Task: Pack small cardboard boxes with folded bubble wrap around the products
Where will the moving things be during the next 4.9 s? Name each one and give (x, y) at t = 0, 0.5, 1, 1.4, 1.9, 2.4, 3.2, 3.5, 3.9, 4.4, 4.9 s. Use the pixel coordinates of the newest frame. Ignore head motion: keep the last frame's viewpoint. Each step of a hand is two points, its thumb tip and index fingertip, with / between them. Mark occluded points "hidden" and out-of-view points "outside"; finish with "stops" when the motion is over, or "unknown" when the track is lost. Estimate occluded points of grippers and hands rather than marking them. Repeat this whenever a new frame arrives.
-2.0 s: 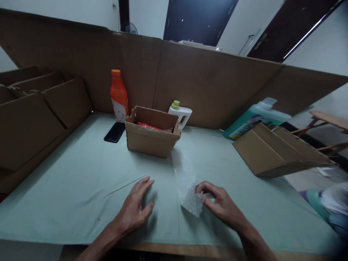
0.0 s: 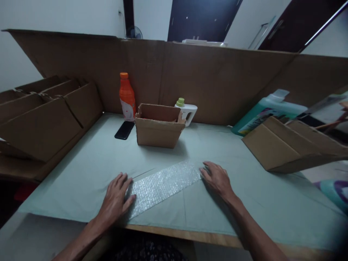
small cardboard box with red packets: (159, 127) (159, 127) (159, 127) (159, 127) (159, 127) (159, 127) (159, 127) (159, 127) (159, 127) (162, 126) (151, 153)
clear bubble wrap strip: (164, 186) (170, 192) (153, 202) (154, 178) (154, 176) (151, 174) (154, 184) (154, 183) (163, 182) (186, 174) (170, 137)
left hand: (132, 194)/(133, 181) (128, 167)/(133, 166) (165, 157)/(168, 159) (143, 202)/(147, 187) (143, 204)/(147, 184) (143, 197)/(148, 179) (143, 188)/(146, 174) (144, 183)/(145, 167) (149, 176)/(151, 157) (147, 132)/(152, 134) (126, 171)/(135, 165)
right hand: (202, 169)/(201, 166) (200, 196)/(203, 177) outside/(147, 248) (165, 207)/(166, 184) (162, 200)/(155, 197) (161, 193)/(155, 189) (159, 187)/(158, 179) (157, 183)/(160, 177) (168, 182)/(167, 173) (194, 176)/(193, 165) (175, 140)/(173, 132)

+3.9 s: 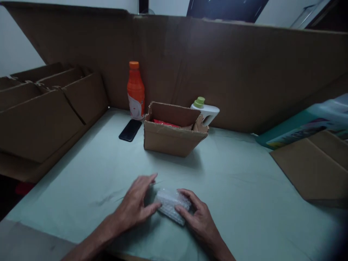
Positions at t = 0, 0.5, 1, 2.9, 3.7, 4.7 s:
small cardboard box with red packets: (173, 131) (175, 134) (160, 173) (126, 161) (89, 129) (101, 106)
clear bubble wrap strip: (172, 205) (202, 198) (193, 163) (110, 170) stops
left hand: (155, 196)/(159, 172) (157, 140)/(163, 143) (126, 194)/(138, 189) (90, 191)/(88, 175) (104, 159)/(81, 147) (118, 158)/(110, 149)
right hand: (178, 204)/(177, 191) (212, 202)/(211, 186) (199, 164)/(196, 150) (151, 178)/(152, 170) (114, 145)/(110, 134) (128, 149)/(127, 148)

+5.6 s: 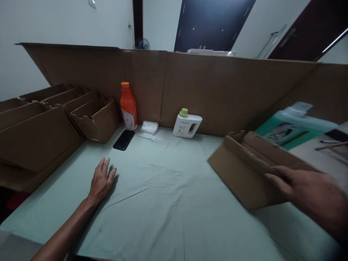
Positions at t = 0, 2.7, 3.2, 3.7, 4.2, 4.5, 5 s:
small cardboard box with red snack bag: hidden (161, 164) (161, 164) (161, 164) (161, 163) (163, 146) (164, 141)
clear bubble wrap strip: (150, 127) (101, 206) (123, 216) (146, 226) (147, 212) stops
left hand: (115, 169)/(110, 159) (80, 208)/(93, 199) unknown

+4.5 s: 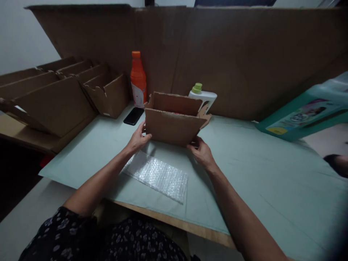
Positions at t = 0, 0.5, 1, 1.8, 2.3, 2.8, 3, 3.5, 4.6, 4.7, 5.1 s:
clear bubble wrap strip: (157, 176) (157, 178) (166, 183) (160, 180) (163, 172) (159, 167) (162, 172) (162, 171) (166, 172) (165, 175) (161, 180)
left hand: (151, 136)/(150, 121) (130, 166)/(129, 166) (152, 142)/(157, 142) (142, 209)/(160, 194) (153, 182)/(156, 166) (152, 189)/(153, 166) (150, 192)/(159, 173) (151, 191)/(160, 177) (155, 169)/(156, 160) (154, 169)/(156, 160) (153, 176)/(156, 159)
right hand: (189, 146)/(189, 139) (180, 176)/(181, 178) (182, 200)/(188, 215) (174, 195)/(165, 193) (184, 184)/(181, 177) (169, 187)/(163, 186) (170, 185)/(166, 189) (169, 185)/(165, 187) (170, 168)/(171, 160) (168, 171)/(170, 167) (167, 181)/(162, 171)

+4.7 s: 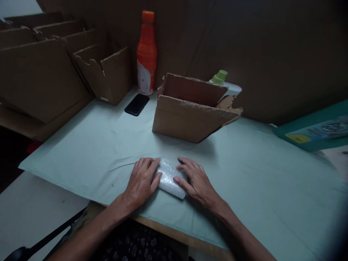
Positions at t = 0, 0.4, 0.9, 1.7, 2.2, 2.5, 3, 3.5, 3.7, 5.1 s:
small cardboard box with red snack bag: (193, 109) (193, 109) (193, 109) (198, 111) (190, 156) (188, 153) (188, 149) (180, 145) (223, 152) (70, 100)
clear bubble wrap strip: (171, 178) (168, 187) (175, 184) (204, 172) (243, 158) (201, 137) (137, 106) (82, 80) stops
left hand: (159, 171)/(162, 161) (157, 181)/(163, 161) (167, 181)/(167, 160) (176, 111)/(184, 108) (149, 166)/(164, 167) (156, 163)/(167, 165) (157, 162)/(168, 162) (145, 160)/(140, 135) (181, 162)/(174, 133) (87, 139)/(72, 127)
right hand: (175, 176)/(176, 169) (175, 190)/(171, 178) (187, 190)/(179, 178) (227, 179)/(221, 169) (264, 153)/(252, 141) (197, 143)/(203, 149) (198, 146)/(196, 152) (206, 178)/(208, 165) (225, 179)/(229, 178) (112, 132)/(107, 125)

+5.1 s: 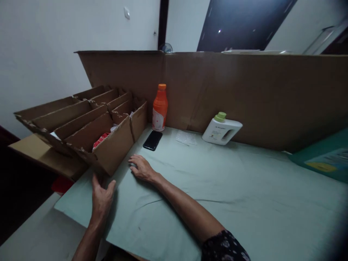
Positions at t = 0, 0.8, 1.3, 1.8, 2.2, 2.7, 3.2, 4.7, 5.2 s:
clear bubble wrap strip: (114, 128) (114, 128) (114, 128) (118, 118) (121, 111) (189, 130) hidden hidden hidden
left hand: (113, 178)/(101, 166) (121, 191)/(119, 179) (146, 164)/(151, 159) (146, 160)/(149, 161) (146, 160)/(149, 161) (146, 161)/(150, 160) (146, 161)/(150, 160) (150, 162)/(153, 158) (147, 159)/(150, 159)
right hand: (132, 169)/(127, 162) (190, 147)/(188, 142) (158, 143)/(154, 144) (108, 128)/(110, 125) (124, 109)/(127, 110) (169, 106)/(171, 108) (129, 114)/(129, 112) (106, 106)/(106, 104) (121, 80)/(124, 85)

